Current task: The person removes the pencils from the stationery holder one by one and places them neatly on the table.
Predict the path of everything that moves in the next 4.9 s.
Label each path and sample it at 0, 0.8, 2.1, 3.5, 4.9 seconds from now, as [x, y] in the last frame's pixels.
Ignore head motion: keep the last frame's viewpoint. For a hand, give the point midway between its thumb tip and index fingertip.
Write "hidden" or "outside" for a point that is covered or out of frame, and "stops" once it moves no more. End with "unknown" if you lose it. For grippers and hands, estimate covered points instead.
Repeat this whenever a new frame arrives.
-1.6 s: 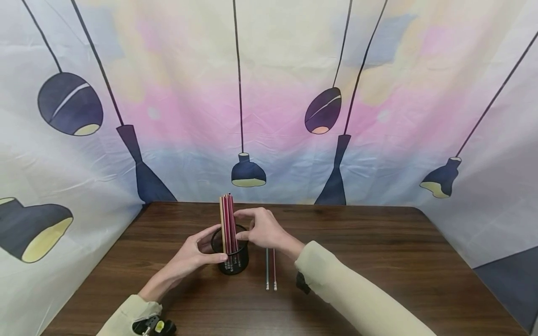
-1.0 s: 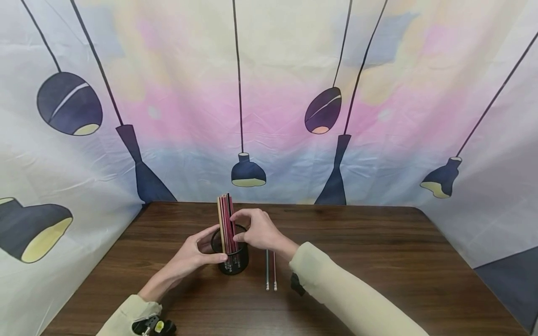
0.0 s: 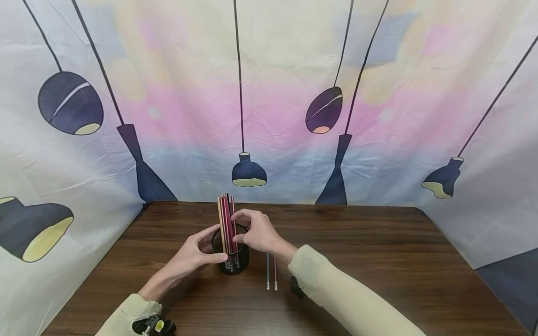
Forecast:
pink patterned pencil: [235, 231] [237, 227] [243, 214] [271, 215] [283, 241]
right hand: [223, 231] [225, 221] [232, 204] [261, 206] [273, 232]

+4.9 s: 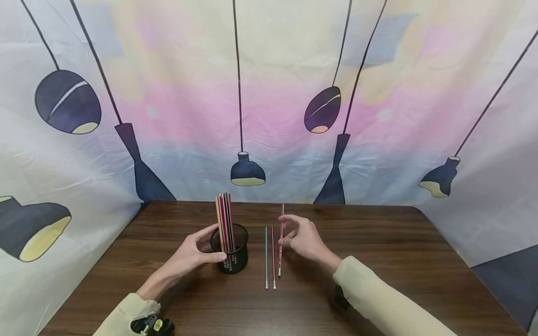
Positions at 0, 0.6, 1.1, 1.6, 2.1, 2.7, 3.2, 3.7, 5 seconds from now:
pink patterned pencil: [282, 240] [282, 248] [282, 253] [281, 254] stops
right hand: [271, 231] [272, 239] [272, 246] stops

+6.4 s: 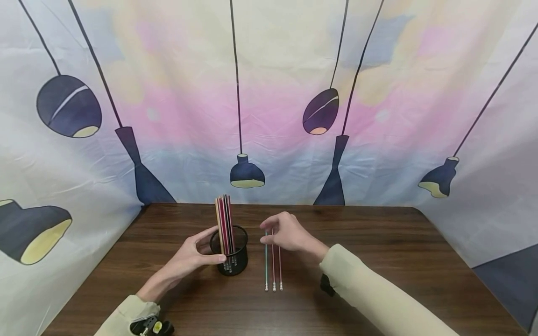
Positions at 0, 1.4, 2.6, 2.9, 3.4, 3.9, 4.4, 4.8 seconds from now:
pink patterned pencil: hidden [231, 232] [231, 234] [232, 234] [232, 233] [235, 226] [235, 224] [235, 221]
right hand: [253, 235] [221, 224] [221, 228] [221, 227] [220, 228] [224, 219] [223, 214] [225, 211]

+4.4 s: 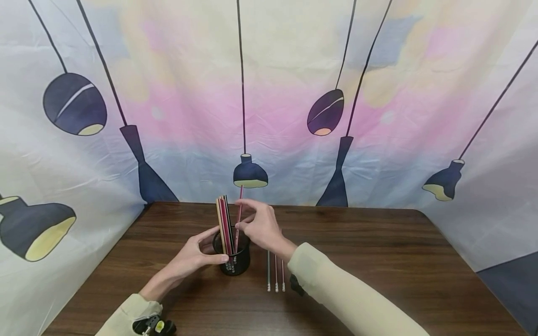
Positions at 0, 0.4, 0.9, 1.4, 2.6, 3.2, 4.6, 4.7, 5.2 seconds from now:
pink patterned pencil: [239, 224] [239, 221] [241, 216] [246, 211] [275, 222] [289, 237] [291, 256] stops
right hand: [227, 214] [228, 210] [229, 206] [236, 200] [265, 211] [279, 227] [281, 246] stops

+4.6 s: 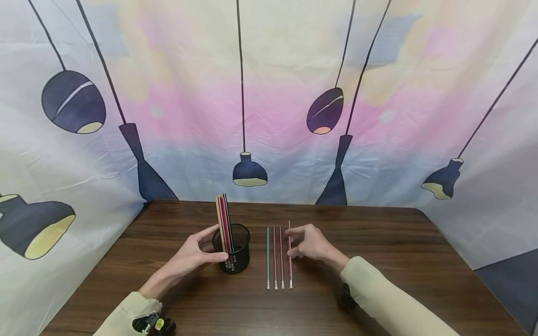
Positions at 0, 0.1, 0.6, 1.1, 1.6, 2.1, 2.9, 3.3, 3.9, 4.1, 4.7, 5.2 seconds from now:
right hand: [280, 245] [280, 245] [280, 246] [279, 249] [278, 249] [277, 250] [277, 249] [277, 249] [277, 249] [278, 248] [275, 240] [267, 232]

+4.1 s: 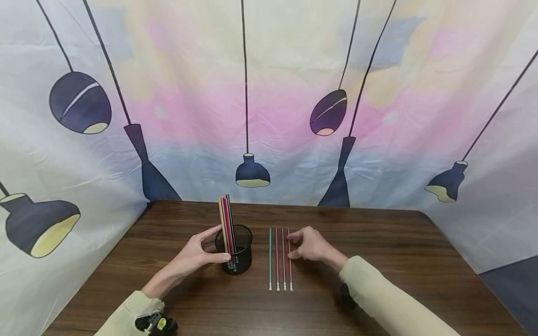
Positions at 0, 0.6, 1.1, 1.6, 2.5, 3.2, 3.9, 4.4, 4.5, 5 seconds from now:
right hand: [281, 249] [278, 241] [269, 233] [257, 228] [233, 225] [226, 223] stops

